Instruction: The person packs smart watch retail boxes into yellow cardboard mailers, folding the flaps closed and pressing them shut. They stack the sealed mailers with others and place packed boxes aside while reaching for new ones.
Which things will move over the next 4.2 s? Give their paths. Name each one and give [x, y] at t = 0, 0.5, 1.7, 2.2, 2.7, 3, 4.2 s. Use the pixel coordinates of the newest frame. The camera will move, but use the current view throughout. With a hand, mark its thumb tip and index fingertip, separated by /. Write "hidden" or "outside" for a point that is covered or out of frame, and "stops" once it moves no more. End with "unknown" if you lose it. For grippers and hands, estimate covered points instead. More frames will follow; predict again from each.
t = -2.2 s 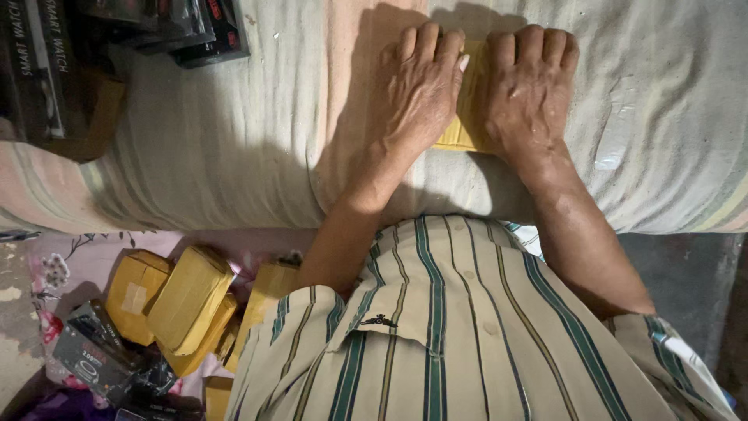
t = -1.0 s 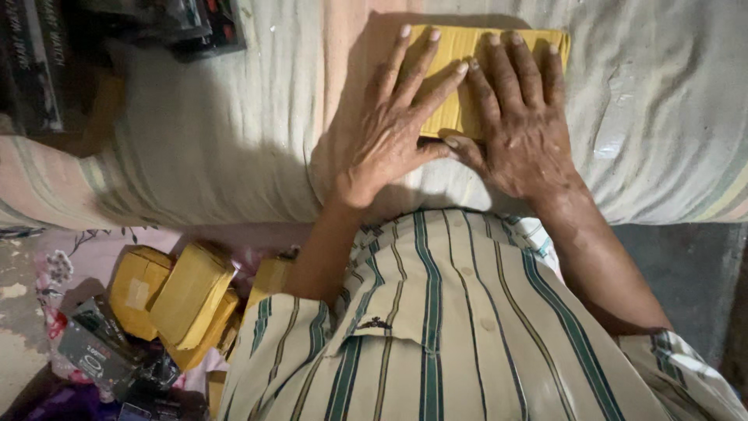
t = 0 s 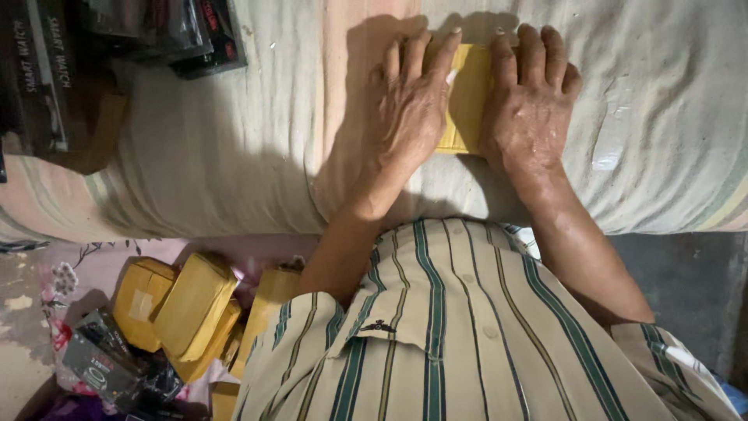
left hand: [444, 83]/[449, 35] [448, 75]/[447, 27] [443, 80]/[444, 31] [459, 74]/[447, 28] [461, 69]/[446, 24] [455, 69]/[445, 24] outside
right hand: [500, 90]/[509, 42] [496, 86]/[513, 37] [494, 89]/[513, 41] [497, 87]/[514, 38] [501, 83]/[517, 36] [496, 87]/[519, 35] [387, 222]/[374, 204]

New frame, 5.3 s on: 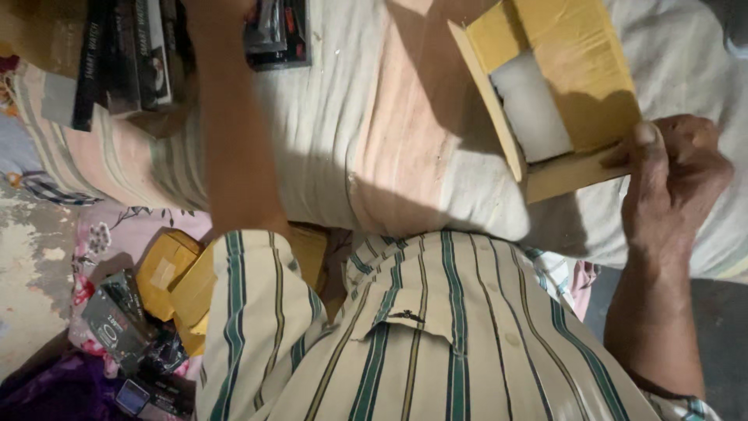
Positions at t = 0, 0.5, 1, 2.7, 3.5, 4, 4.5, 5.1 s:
yellow cardboard mailer: [552, 91] [583, 101] [588, 113] [586, 99] [564, 156] [544, 135] [546, 99] [541, 140]
black Ultra smart watch box: [355, 20] [452, 57] [596, 99] [582, 92] [571, 150] [547, 135] [556, 92] hidden
right hand: [636, 133]/[622, 149] [597, 165]/[648, 96] [642, 109]/[670, 64] [654, 129]/[664, 96] [617, 178]/[651, 121] [632, 138]/[649, 113] [626, 97]/[647, 76] [608, 169]/[593, 141]

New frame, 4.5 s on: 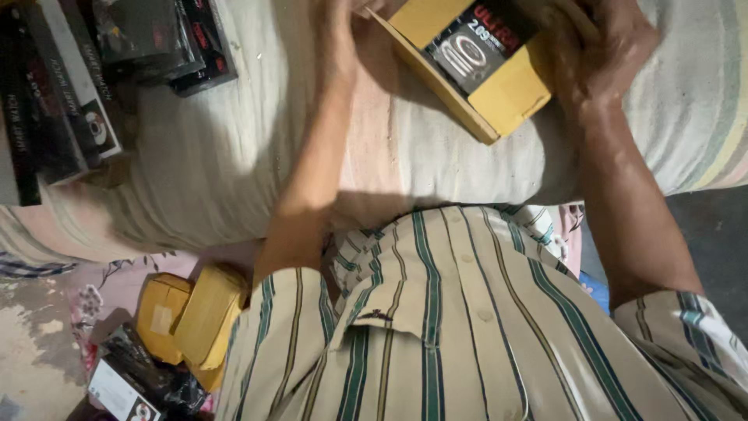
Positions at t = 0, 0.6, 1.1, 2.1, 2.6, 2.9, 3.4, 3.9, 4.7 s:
yellow cardboard mailer: [477, 49] [477, 95] [471, 109] [472, 66] stops
piece of clear tape: hidden hidden hidden hidden hidden hidden outside outside [470, 33]
left hand: outside [427, 90]/[396, 53] [472, 106]/[441, 52] outside outside outside outside outside [466, 43]/[450, 55]
right hand: [552, 27]/[566, 1] [545, 108]/[526, 82] [535, 131]/[528, 97] unknown

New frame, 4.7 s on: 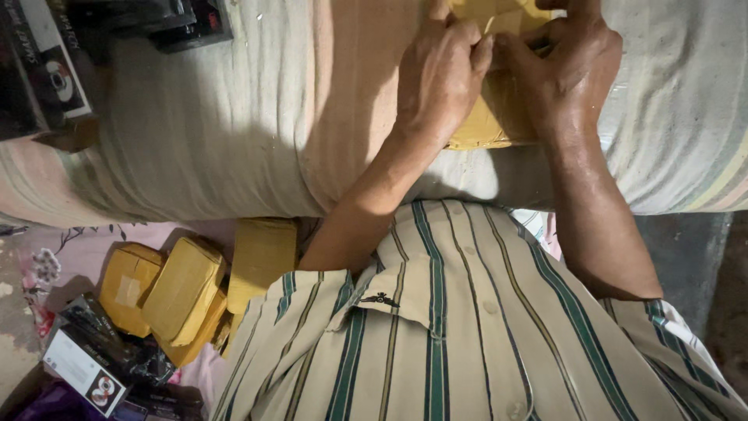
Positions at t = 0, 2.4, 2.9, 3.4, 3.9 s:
yellow cardboard mailer: [497, 68] [497, 60] [482, 63] [491, 63] [481, 61]
piece of clear tape: [500, 23] hidden [462, 56] [473, 57] [472, 53]
left hand: [493, 33]/[474, 44] [473, 46]/[454, 3] outside [443, 35]/outside [416, 131]/[402, 54]
right hand: [508, 41]/[549, 6] [508, 45]/outside [509, 20]/[519, 11] unknown

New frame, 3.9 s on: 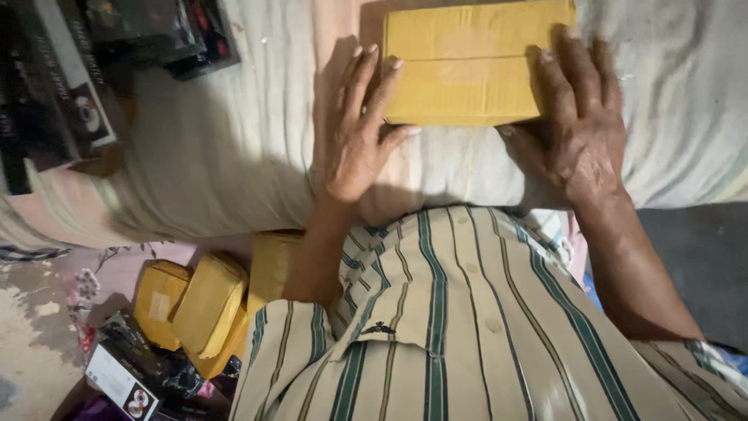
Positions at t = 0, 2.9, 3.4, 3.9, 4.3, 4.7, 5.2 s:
yellow cardboard mailer: [477, 63] [488, 44] [495, 58] [490, 81] stops
left hand: [420, 137]/[399, 63] [472, 0]/[457, 3] [473, 24]/outside [455, 61]/[432, 17] [451, 58]/[428, 9] [453, 58]/[428, 11] [456, 57]/[425, 14]

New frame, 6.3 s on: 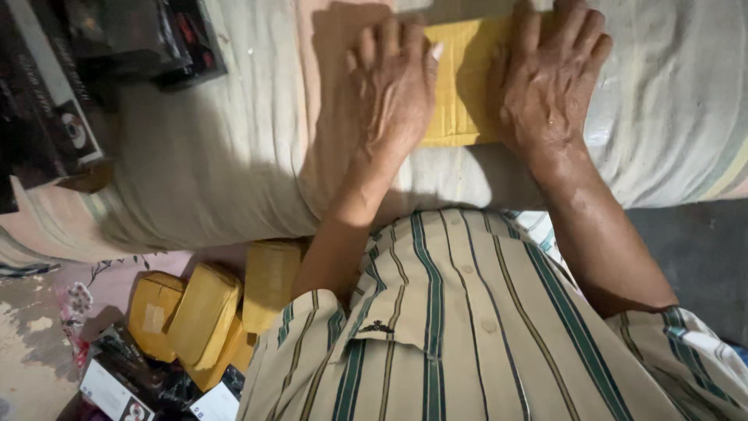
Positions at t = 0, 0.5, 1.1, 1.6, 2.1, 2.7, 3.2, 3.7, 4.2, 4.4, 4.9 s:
yellow cardboard mailer: [477, 82] [469, 79] [464, 72] [454, 62] [467, 72] [474, 83] outside hidden hidden hidden hidden
orange-yellow cardboard mailer: hidden hidden hidden hidden hidden hidden hidden outside [393, 95] [419, 77] [429, 60]
left hand: [438, 52]/[422, 20] [444, 129]/[419, 32] [404, 127]/[386, 53] [406, 59]/[351, 20] [372, 44]/[377, 45] [368, 57]/[376, 59] outside outside [310, 97]/[312, 82] [364, 66]/[348, 34] [339, 71]/[322, 14]
right hand: [497, 60]/[523, 14] [459, 113]/[500, 21] [508, 95]/[554, 43] [518, 86]/[545, 15] [386, 62]/[400, 25] [525, 62]/[569, 9] [510, 4]/outside unknown

